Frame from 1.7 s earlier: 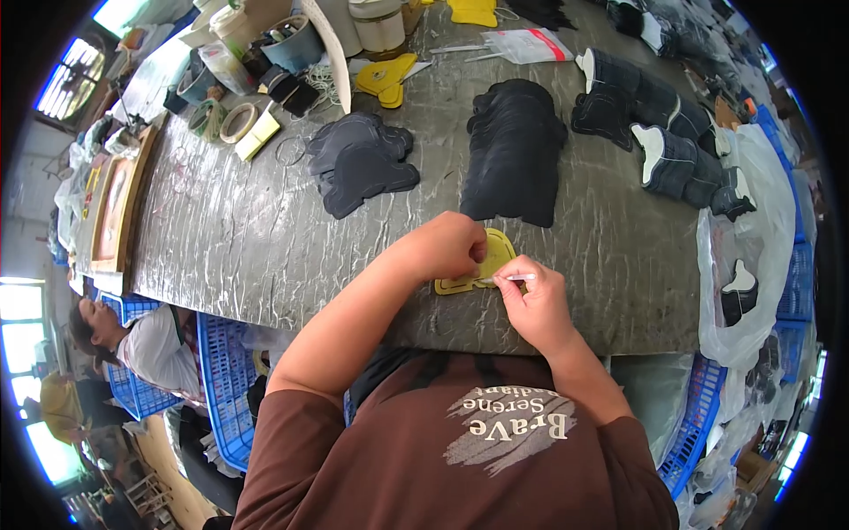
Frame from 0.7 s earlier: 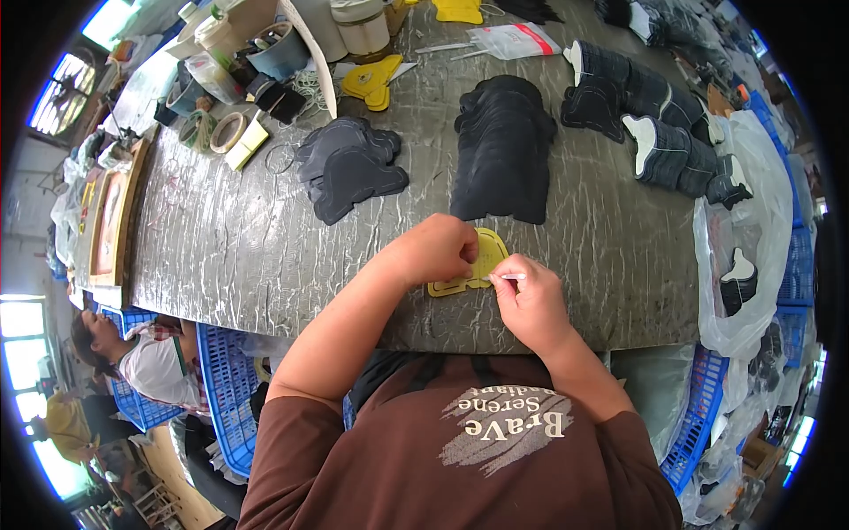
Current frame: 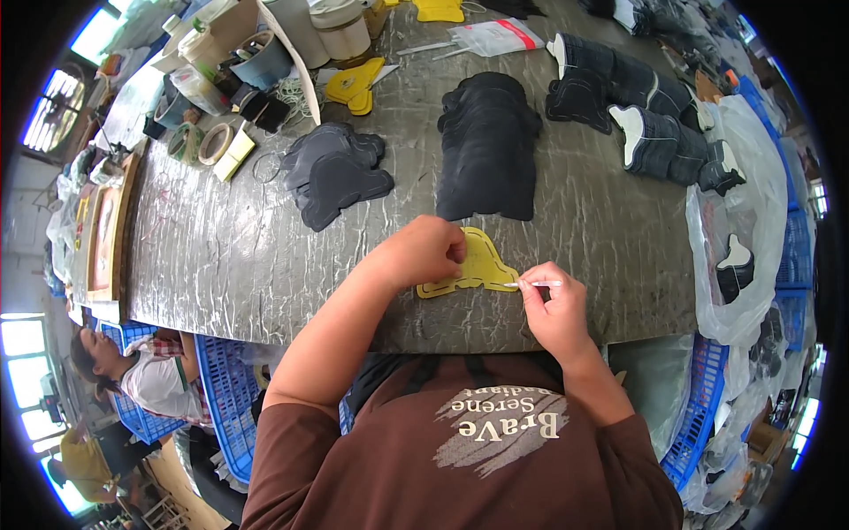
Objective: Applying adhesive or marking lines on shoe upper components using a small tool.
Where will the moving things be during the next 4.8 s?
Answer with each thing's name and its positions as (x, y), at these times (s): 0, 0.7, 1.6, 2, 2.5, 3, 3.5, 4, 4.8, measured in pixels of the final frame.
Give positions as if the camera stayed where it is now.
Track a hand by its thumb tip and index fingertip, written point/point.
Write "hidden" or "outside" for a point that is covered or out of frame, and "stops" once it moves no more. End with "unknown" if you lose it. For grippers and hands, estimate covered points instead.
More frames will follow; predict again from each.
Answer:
yellow slotted template: (474, 264) (382, 197) (459, 269) stops
thin white marking pen: (532, 285) (520, 210) (494, 280) stops
black shoe upper piece: hidden (398, 217) (342, 188) stops
left hand: (452, 274)/(452, 260) (360, 206)/(347, 196) (435, 310)/(434, 286) unknown
right hand: (520, 281)/(529, 283) (514, 232)/(524, 215) (489, 303)/(496, 278) stops

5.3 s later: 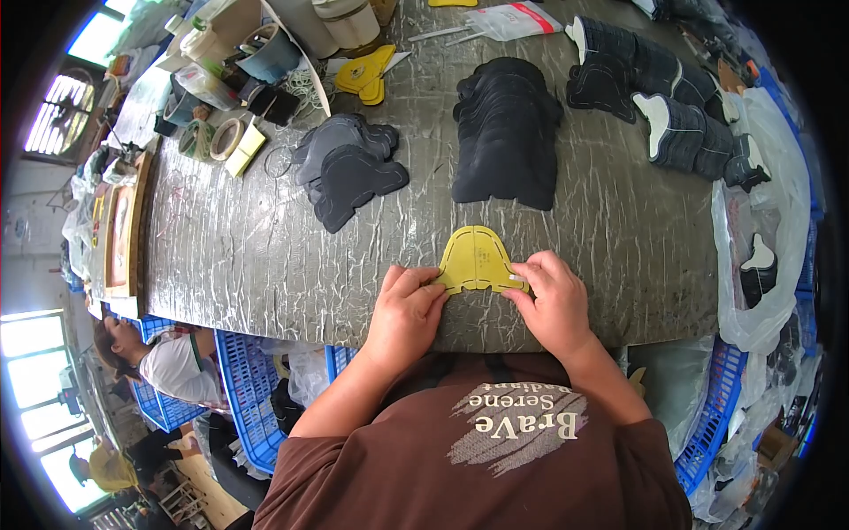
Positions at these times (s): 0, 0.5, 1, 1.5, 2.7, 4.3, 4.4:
yellow slotted template: (475, 260) (475, 259) (469, 257) (455, 266) (478, 256) stops
thin white marking pen: (516, 277) (517, 277) (489, 251) (464, 258) (498, 215) (535, 272) (534, 272)
left hand: (442, 298)/(442, 288) (488, 329)/(483, 282) (503, 341)/(483, 286) (502, 334)/(487, 292) (504, 330)/(482, 284) stops
right hand: (508, 296)/(516, 271) (509, 294)/(517, 271) (479, 250)/(487, 247) (456, 257)/(460, 256) (490, 213)/(501, 211) (531, 270)/(538, 271) (531, 271)/(539, 271)

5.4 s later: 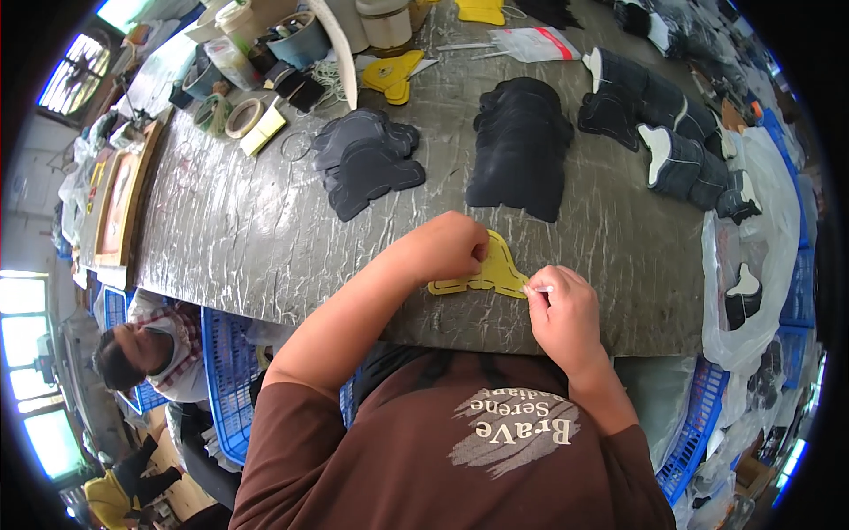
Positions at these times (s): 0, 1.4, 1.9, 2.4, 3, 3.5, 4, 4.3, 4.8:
yellow slotted template: (491, 268) (489, 262) (490, 266) (489, 265) (355, 141) (476, 272) (492, 271) stops
thin white marking pen: (540, 290) (514, 279) (528, 284) (560, 275) (552, 208) (551, 212) (532, 282) (526, 288) (526, 290)
left hand: (471, 269)/(473, 260) (472, 270)/(473, 258) (472, 272)/(472, 259) (467, 262)/(470, 228) (346, 148)/(336, 149) (460, 264)/(455, 251) (479, 267)/(469, 236) (465, 311)/(464, 278) (460, 308)/(464, 291)
right hand: (527, 290)/(538, 288) (502, 279)/(512, 278) (516, 283)/(525, 283) (552, 269)/(554, 265) (536, 228)/(552, 209) (538, 234)/(552, 218) (517, 309)/(531, 278) (517, 309)/(527, 285) (516, 309)/(525, 286)

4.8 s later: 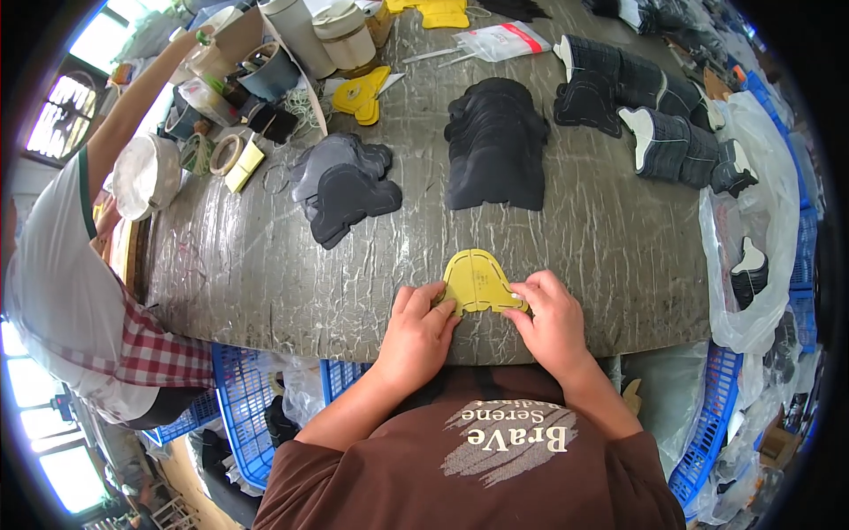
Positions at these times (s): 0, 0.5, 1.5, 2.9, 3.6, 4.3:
yellow slotted template: (476, 281) (475, 278) (454, 283) (476, 278) stops
thin white marking pen: (516, 295) (518, 294) (463, 276) (495, 239) (517, 241) (540, 283)
left hand: (451, 321)/(452, 304) (467, 330)/(470, 304) (502, 358)/(477, 314) (504, 359)/(476, 304) stops
right hand: (508, 315)/(514, 291) (509, 312)/(514, 289) (455, 279)/(461, 276) (487, 237)/(498, 235) (504, 241)/(513, 239) (529, 282)/(537, 281)

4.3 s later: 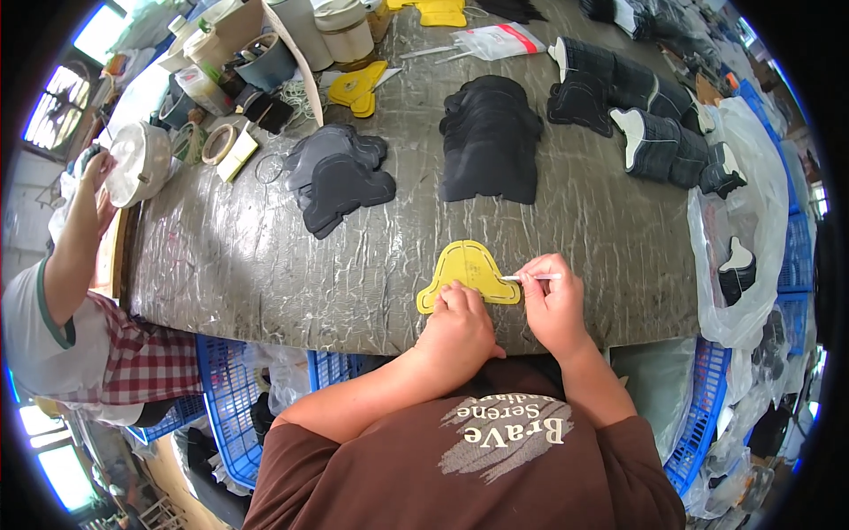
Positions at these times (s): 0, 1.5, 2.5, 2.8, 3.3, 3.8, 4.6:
yellow slotted template: (468, 273) (481, 264) (473, 274) (473, 274) (474, 275) (479, 276) (336, 155)
thin white marking pen: (532, 277) (447, 300) (490, 286) (497, 286) (505, 286) (536, 290) (525, 187)
left hand: (493, 354)/(463, 300) (462, 282)/(463, 267) (466, 283)/(461, 268) (460, 281)/(460, 268) (458, 281)/(460, 268) (460, 284)/(460, 268) (319, 162)/(313, 164)
right hand: (521, 276)/(529, 275) (440, 306)/(453, 302) (480, 285)/(490, 286) (487, 285)/(498, 282) (493, 288)/(505, 285) (530, 289)/(538, 290) (515, 215)/(529, 196)

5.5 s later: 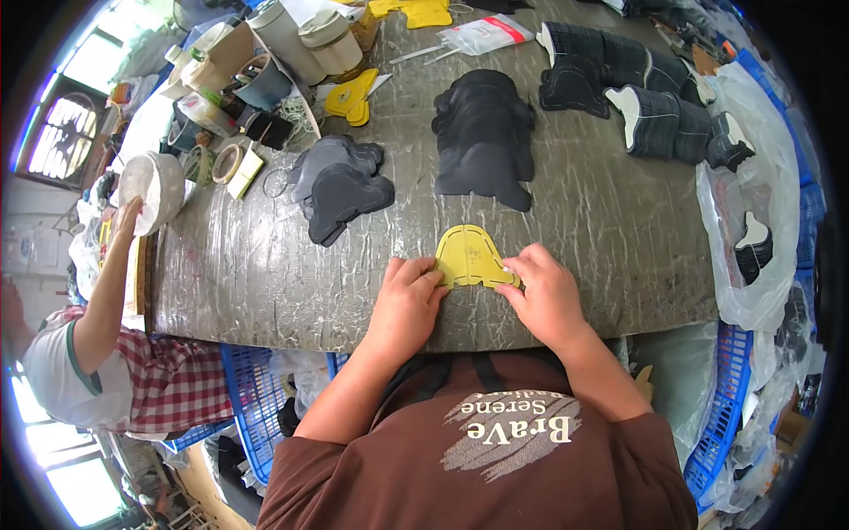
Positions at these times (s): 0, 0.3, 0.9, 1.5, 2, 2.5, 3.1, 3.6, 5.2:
yellow slotted template: (468, 257) (467, 255) (468, 257) (466, 253) (461, 254) (447, 259) (459, 257) (469, 253) (470, 253)
thin white marking pen: (508, 269) (508, 271) (509, 273) (508, 272) (479, 241) (454, 249) (462, 223) (479, 205) (528, 254)
left hand: (441, 293)/(440, 275) (440, 292)/(439, 275) (439, 292)/(441, 275) (460, 310)/(472, 277) (500, 327)/(479, 279) (496, 319)/(479, 280) (498, 317)/(482, 273) stops
right hand: (501, 291)/(507, 268) (499, 291)/(505, 268) (499, 291)/(506, 269) (500, 289)/(506, 268) (470, 236)/(476, 239) (448, 250)/(451, 249) (453, 226)/(460, 224) (470, 206)/(475, 207) (519, 252)/(522, 251)

